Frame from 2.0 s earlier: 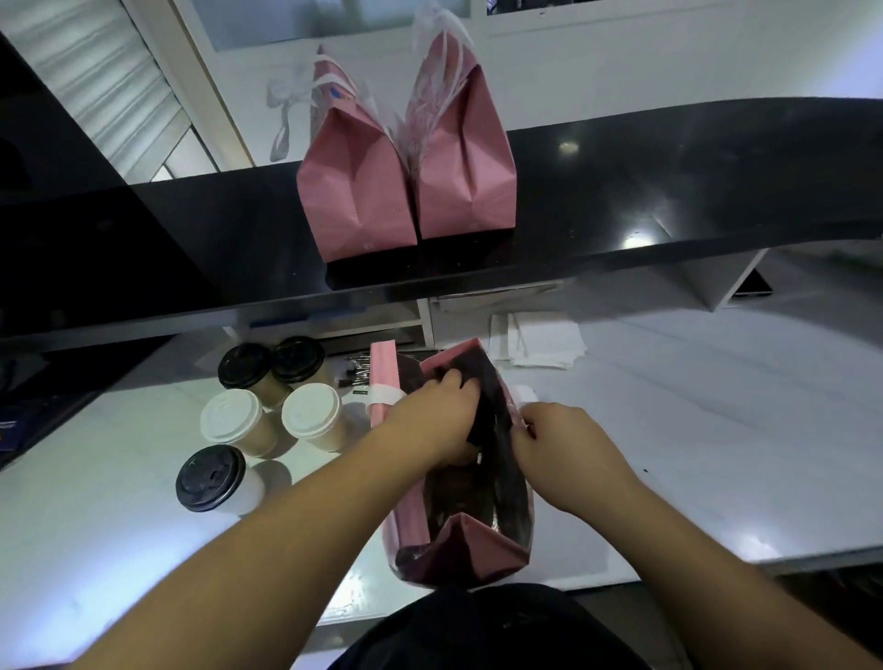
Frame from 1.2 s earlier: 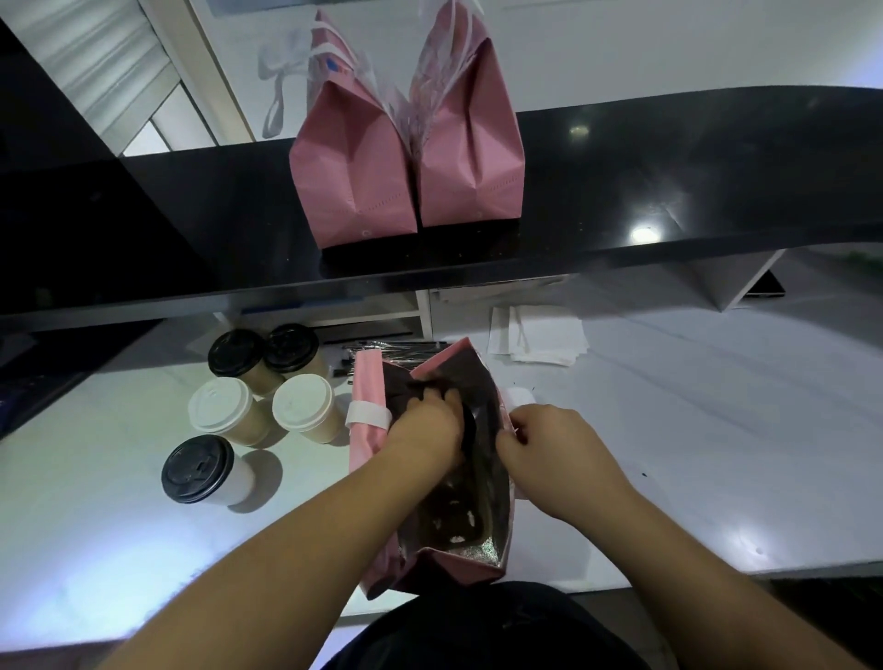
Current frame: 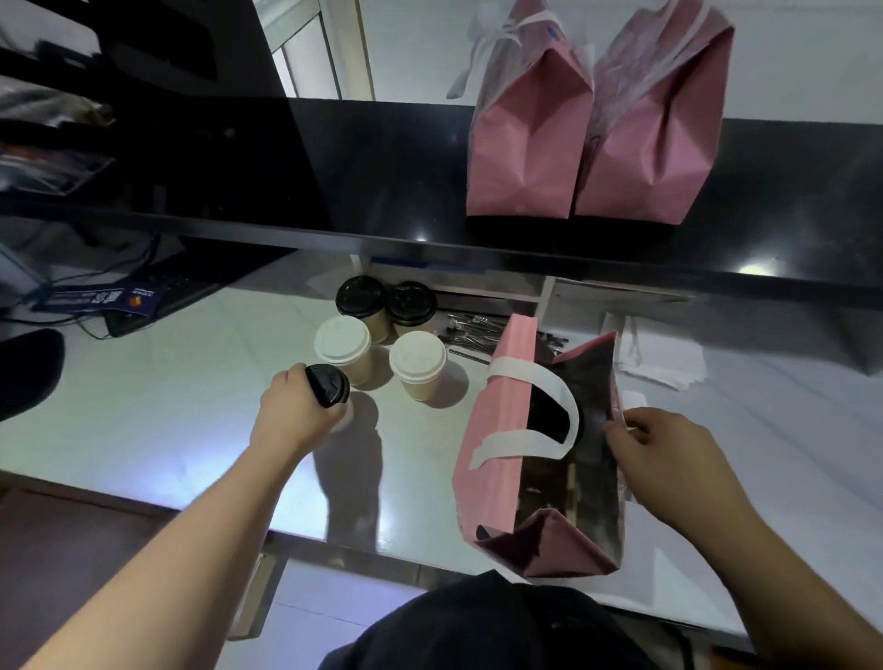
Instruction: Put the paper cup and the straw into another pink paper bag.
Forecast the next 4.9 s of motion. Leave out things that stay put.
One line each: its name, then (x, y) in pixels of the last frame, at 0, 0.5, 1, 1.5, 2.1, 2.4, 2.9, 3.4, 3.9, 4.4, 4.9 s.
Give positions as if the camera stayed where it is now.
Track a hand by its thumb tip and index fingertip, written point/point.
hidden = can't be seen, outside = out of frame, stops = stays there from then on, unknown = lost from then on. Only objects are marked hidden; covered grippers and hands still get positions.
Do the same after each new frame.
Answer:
pink paper bag with white handles: (541, 456) (543, 455) (563, 491) (568, 460) (552, 439) (574, 452) (620, 435) (621, 423) (626, 423) stops
white paper cup with black lid: (328, 392) (319, 328) (603, 424) (579, 483) (565, 501) (619, 462) stops
left hand: (344, 407)/(312, 390) (333, 361)/(291, 279) (596, 464)/(616, 359) (548, 489)/(591, 448) (534, 515)/(588, 461) (582, 451)/(586, 420) (485, 312)/(495, 311) (503, 361)/(508, 365) (504, 364)/(511, 363) (506, 373)/(508, 378) (512, 356)/(518, 357)
right hand: (608, 415)/(607, 448) (609, 420)/(615, 458) (637, 425)/(648, 467) (647, 435)/(652, 463) (640, 436)/(653, 462) (660, 417)/(666, 452) (715, 407)/(722, 452) (706, 414)/(712, 448) (711, 411)/(721, 453) (719, 423)/(725, 459) (718, 427)/(725, 455)

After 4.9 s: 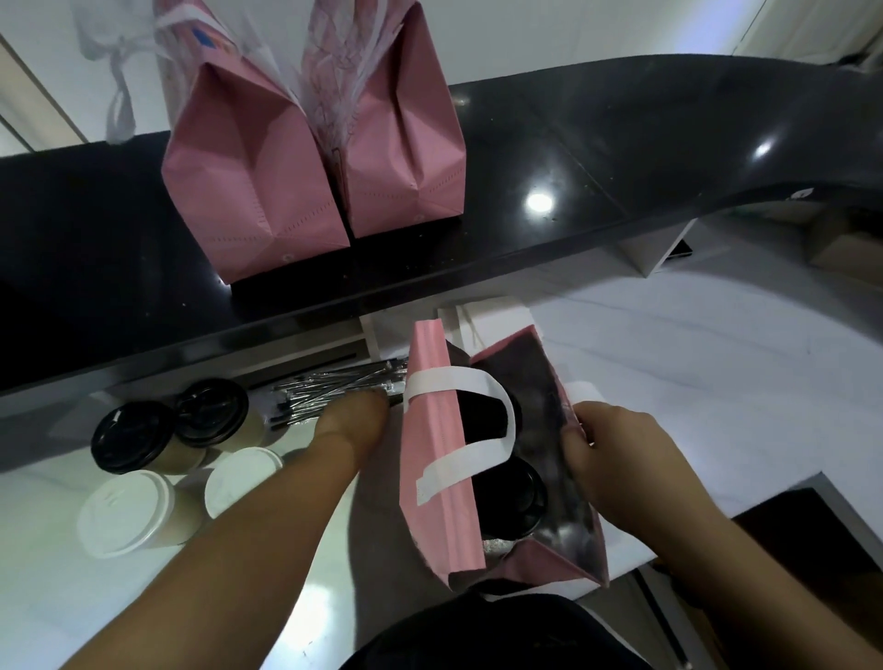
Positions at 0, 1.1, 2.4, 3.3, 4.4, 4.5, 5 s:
pink paper bag with white handles: (499, 459) (505, 487) (499, 479) (453, 515) (445, 465) stops
wrapped straw: (370, 399) (523, 511) hidden hidden hidden hidden hidden
left hand: (365, 405)/(372, 399) (521, 427)/(519, 447) (495, 547)/(439, 488) (332, 425)/(350, 424) (334, 410)/(355, 407) stops
right hand: (574, 425)/(591, 454) (569, 426)/(575, 466) (499, 363)/(490, 335) (538, 465)/(552, 494) (498, 333)/(502, 325) (504, 326)/(501, 325) (520, 305)/(521, 314)

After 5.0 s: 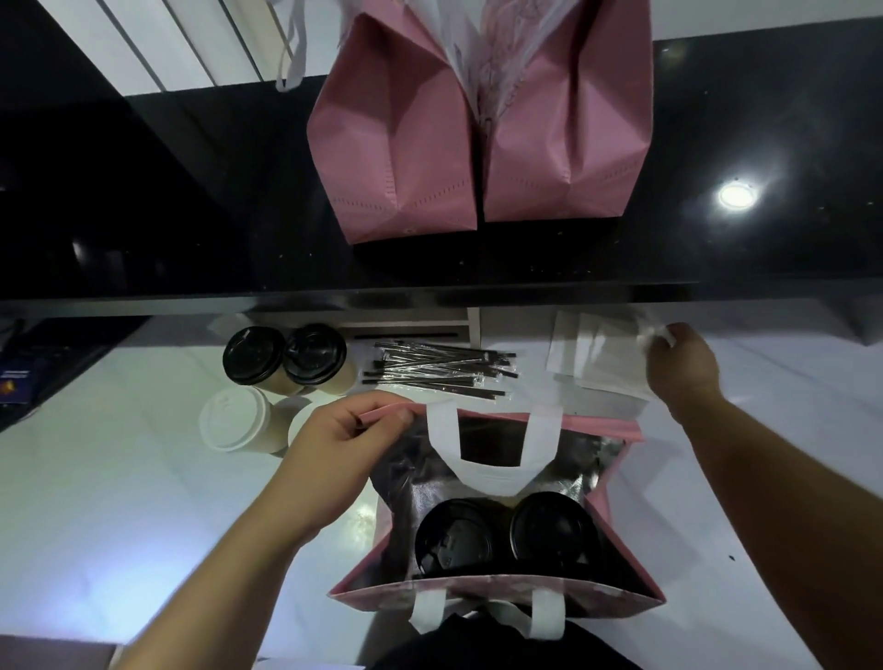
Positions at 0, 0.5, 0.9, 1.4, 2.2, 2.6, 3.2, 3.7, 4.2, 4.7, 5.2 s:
pink paper bag with white handles: (497, 514) (498, 533) (500, 560) (486, 568) (489, 596) (493, 596) (505, 605) (517, 582) (512, 572) stops
white paper napkin: (632, 356) (724, 410) (532, 574) (469, 550) (482, 614) (510, 615) (510, 615) (510, 615) hidden hidden hidden
left hand: (403, 407)/(425, 406) (404, 403)/(424, 398) (404, 402)/(422, 411) (407, 401)/(425, 417) (414, 447)/(428, 441) (397, 516)/(381, 436) (331, 578)/(387, 502) (394, 566)/(413, 543) (402, 535)/(381, 432) (409, 526)/(423, 504) (419, 531)/(433, 512)
right hand: (658, 336)/(657, 346) (722, 428)/(711, 420) (561, 535)/(549, 542) (503, 517)/(486, 510) (516, 577)/(490, 542) (684, 644)/(666, 592) (615, 617)/(600, 533) (644, 559)/(613, 556) (621, 527)/(633, 452) (614, 538)/(609, 505) (619, 529)/(617, 517)

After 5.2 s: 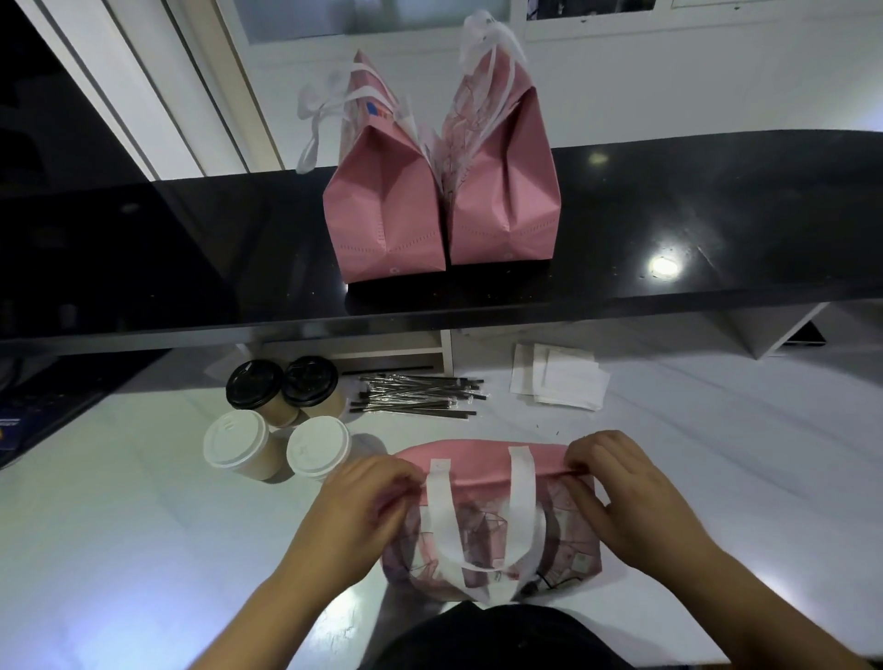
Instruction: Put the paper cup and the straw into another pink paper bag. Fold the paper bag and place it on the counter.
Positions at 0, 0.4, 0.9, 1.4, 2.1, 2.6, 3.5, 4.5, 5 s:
pink paper bag with white handles: (490, 517) (491, 520) (494, 519) (489, 514) (484, 513) (548, 515) (773, 160) (635, 152) (641, 153)
left hand: (409, 502)/(421, 482) (420, 495)/(426, 486) (476, 483)/(489, 465) (417, 491)/(423, 479) (401, 465)/(408, 453) (440, 439)/(444, 419) (734, 250)/(717, 184) (615, 206)/(598, 173) (603, 235)/(585, 189)
right hand: (567, 476)/(565, 469) (544, 487)/(533, 472) (514, 480)/(512, 473) (563, 476)/(557, 474) (537, 492)/(510, 448) (605, 467)/(591, 473) (844, 27)/(849, 54) (665, 75)/(675, 90) (686, 123)/(713, 108)

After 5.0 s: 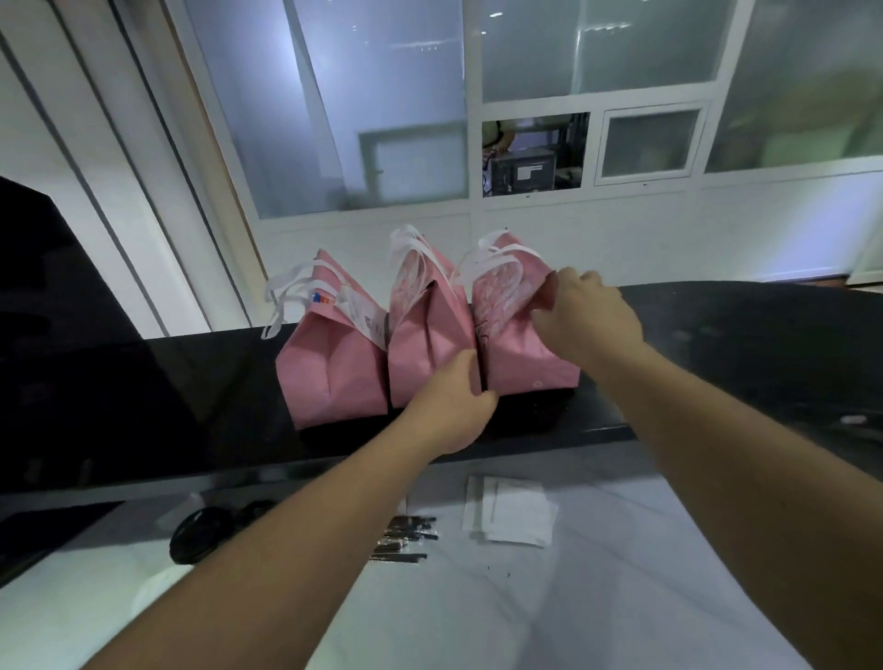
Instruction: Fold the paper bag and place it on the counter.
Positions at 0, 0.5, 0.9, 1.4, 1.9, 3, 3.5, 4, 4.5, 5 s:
left hand: (491, 389)/(480, 351) (508, 497)/(508, 434) outside/(706, 669) unknown
right hand: (543, 305)/(564, 293) (565, 478)/(596, 465) outside unknown

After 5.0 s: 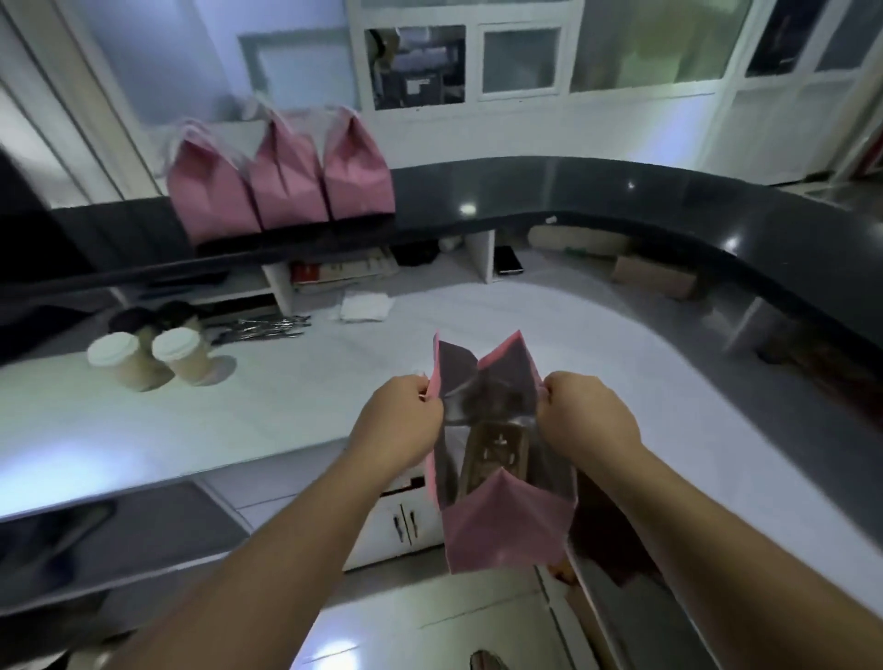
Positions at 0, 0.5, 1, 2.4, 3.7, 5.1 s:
pink paper bag with white handles: (499, 456) (365, 381) (298, 350) (308, 346) stops
brown paper cup with white lid: (182, 354) (182, 354) (182, 354) (185, 346) (295, 285) (317, 327)
left hand: (427, 398)/(432, 419) (287, 333)/(300, 347) (223, 296)/(233, 300) (202, 349)/(182, 326) (289, 292)/(298, 263) (313, 330)/(318, 309)
right hand: (547, 394)/(548, 408) (392, 314)/(398, 329) (309, 286)/(311, 299) (301, 282)/(309, 296) (316, 282)/(315, 292) (319, 283)/(321, 289)

